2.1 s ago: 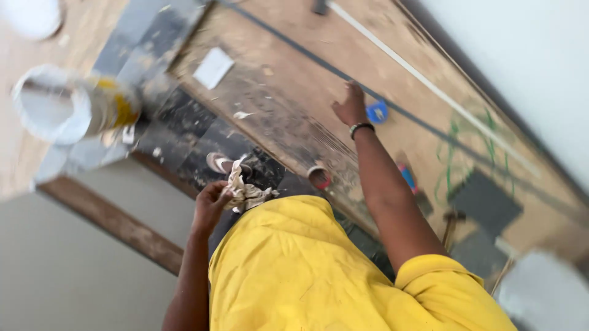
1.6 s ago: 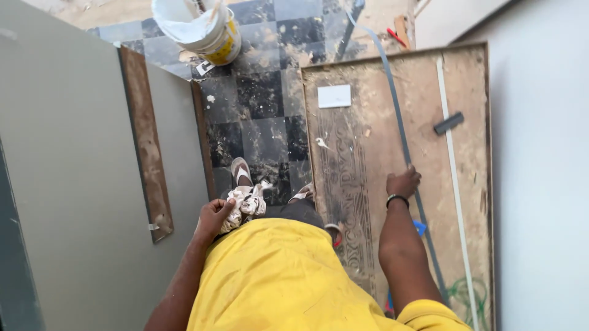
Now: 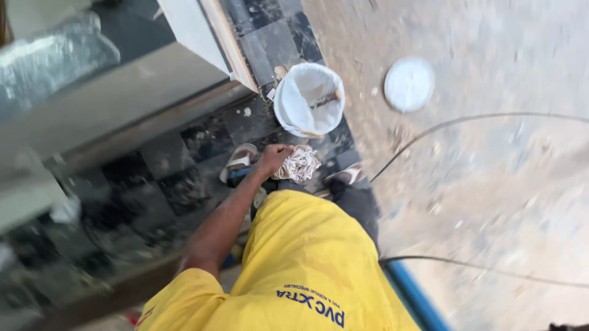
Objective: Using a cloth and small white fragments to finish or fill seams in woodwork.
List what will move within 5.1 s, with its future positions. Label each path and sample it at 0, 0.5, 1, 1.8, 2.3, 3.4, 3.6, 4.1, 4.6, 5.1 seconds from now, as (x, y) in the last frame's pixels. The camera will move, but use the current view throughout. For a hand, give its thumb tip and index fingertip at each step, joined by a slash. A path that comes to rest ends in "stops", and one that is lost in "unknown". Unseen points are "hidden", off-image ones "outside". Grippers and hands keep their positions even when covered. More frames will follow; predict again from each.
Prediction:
crumpled off-white cloth: (297, 164) (354, 152) (420, 103) (364, 222) (345, 145) (467, 59) (523, 40) (454, 169) (568, 133) outside
long grey edge-banding strip: hidden outside outside outside outside outside outside (515, 87) outside outside
white and yellow adhesive bucket: (309, 100) (309, 100) (309, 100) (309, 100) (295, 122) (294, 175) stops
left hand: (294, 147)/(292, 155) (337, 149)/(338, 150) (416, 73)/(409, 75) (343, 221)/(344, 227) (322, 134)/(321, 140) (485, 37)/(457, 7) (543, 51)/(522, 37) (439, 154)/(431, 152) (559, 99)/(550, 96) outside

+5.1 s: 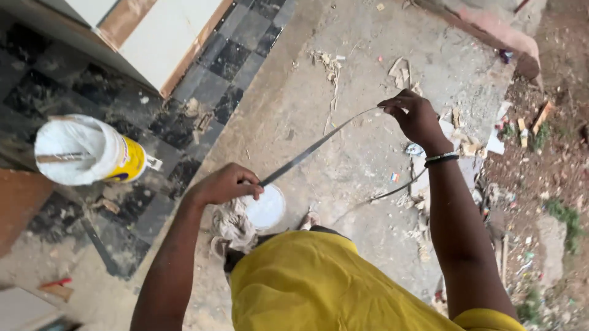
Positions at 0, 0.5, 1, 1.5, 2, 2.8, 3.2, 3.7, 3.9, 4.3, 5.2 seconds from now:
crumpled off-white cloth: (234, 223) (249, 189) (196, 83) (151, 65) (177, 47) hidden hidden (90, 166) (109, 193) (145, 180) (130, 101)
long grey edge-banding strip: (313, 147) (301, 128) (267, 58) (219, 26) (228, 18) (194, 37) (174, 8) (166, 70) (169, 78) (173, 91) (152, 117)
left hand: (259, 196)/(255, 198) (256, 166)/(253, 163) (196, 70)/(196, 68) (140, 55)/(135, 54) (160, 37)/(158, 43) (168, 21)/(168, 24) (158, 44)/(158, 49) (106, 127)/(105, 130) (124, 152)/(125, 156) (154, 151)/(150, 156) (110, 76)/(108, 76)
right hand: (387, 109)/(383, 108) (354, 95)/(348, 93) (332, 19)/(329, 15) outside outside (190, 20)/(197, 37) outside outside outside outside (214, 82)/(216, 61)

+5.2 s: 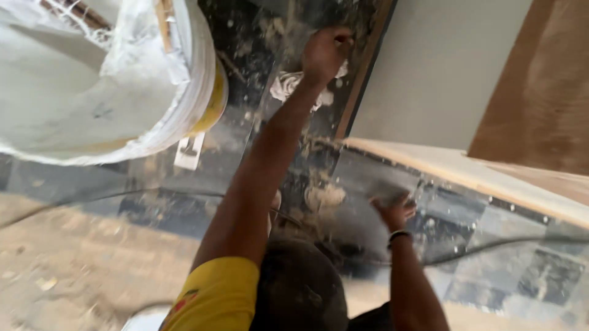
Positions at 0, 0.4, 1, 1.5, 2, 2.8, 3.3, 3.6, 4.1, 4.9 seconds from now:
crumpled off-white cloth: (299, 88) (316, 78) (320, 79) (312, 91) (271, 116) stops
long grey edge-banding strip: (285, 217) (285, 217) (285, 217) (285, 217) (285, 217) (328, 184) (318, 183) (292, 214) outside hidden
left hand: (350, 36)/(348, 29) (377, 17)/(379, 14) (379, 21)/(380, 20) (324, 66)/(316, 70) (305, 199)/(304, 176) (290, 215)/(293, 207) (268, 206)/(269, 198) (153, 279)/(157, 256) unknown
right hand: (374, 201)/(414, 196) (363, 196)/(409, 189) (361, 195)/(409, 188) (362, 189)/(407, 184) (409, 209)/(412, 206) (436, 218)/(432, 216) (422, 200)/(446, 206) (410, 218)/(406, 218) (273, 310)/outside unknown

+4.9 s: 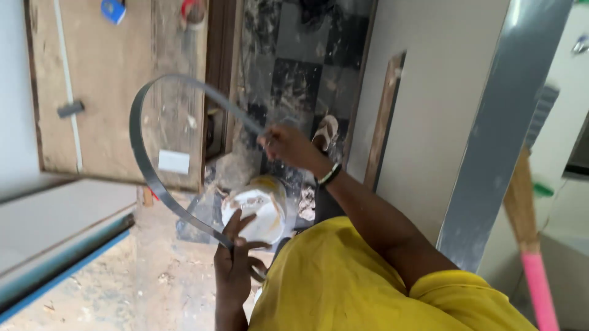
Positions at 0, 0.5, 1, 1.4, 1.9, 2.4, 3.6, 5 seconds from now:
long grey edge-banding strip: (152, 85) outside outside outside outside outside outside outside
left hand: (240, 235)/(237, 211) (303, 4)/(300, 6) outside outside outside outside outside outside/(313, 3)
right hand: (263, 138)/(263, 142) (296, 53)/(291, 53) outside (492, 47)/(478, 63) outside (353, 19)/(349, 21) unknown

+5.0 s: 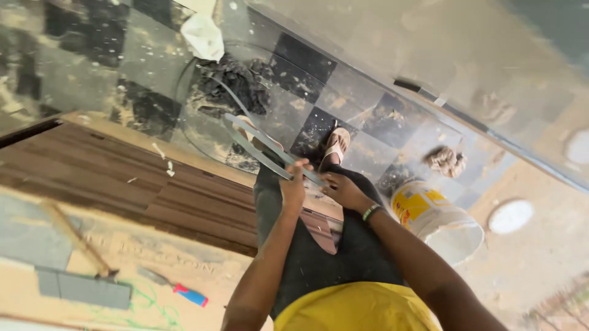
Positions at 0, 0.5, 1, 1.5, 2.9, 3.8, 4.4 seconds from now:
long grey edge-banding strip: (262, 147) (361, 211) (436, 300) outside hidden hidden hidden
left hand: (298, 162)/(305, 161) (363, 214)/(360, 209) (322, 239)/(327, 232) unknown
right hand: (320, 188)/(319, 179) (379, 223)/(378, 211) (414, 222)/(412, 216) (346, 206)/(336, 196) outside outside outside

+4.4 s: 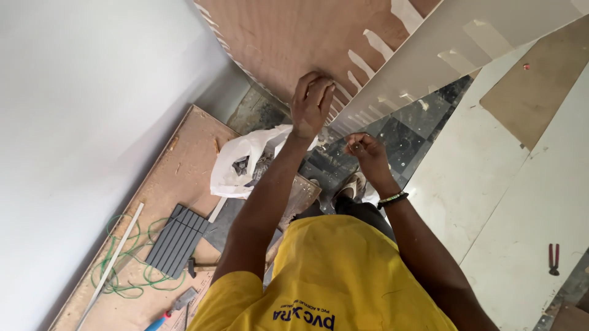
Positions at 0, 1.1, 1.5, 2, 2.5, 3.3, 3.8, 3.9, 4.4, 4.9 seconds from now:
small piece of white masking tape: (341, 89) (342, 93) (342, 96) (357, 108) (326, 210) outside outside outside (338, 313) (343, 316)
left hand: (333, 84)/(329, 78) (339, 96)/(330, 79) (334, 102)/(333, 95) (299, 139)/(301, 135) (267, 266)/(264, 265) outside outside outside (342, 319)/(344, 323) (343, 306)/(347, 321)
right hand: (352, 139)/(347, 140) (348, 93)/(357, 84) (350, 92)/(356, 84) (352, 92)/(359, 86) (320, 208)/(316, 196) outside outside outside (335, 314)/(336, 312) (339, 315)/(340, 314)

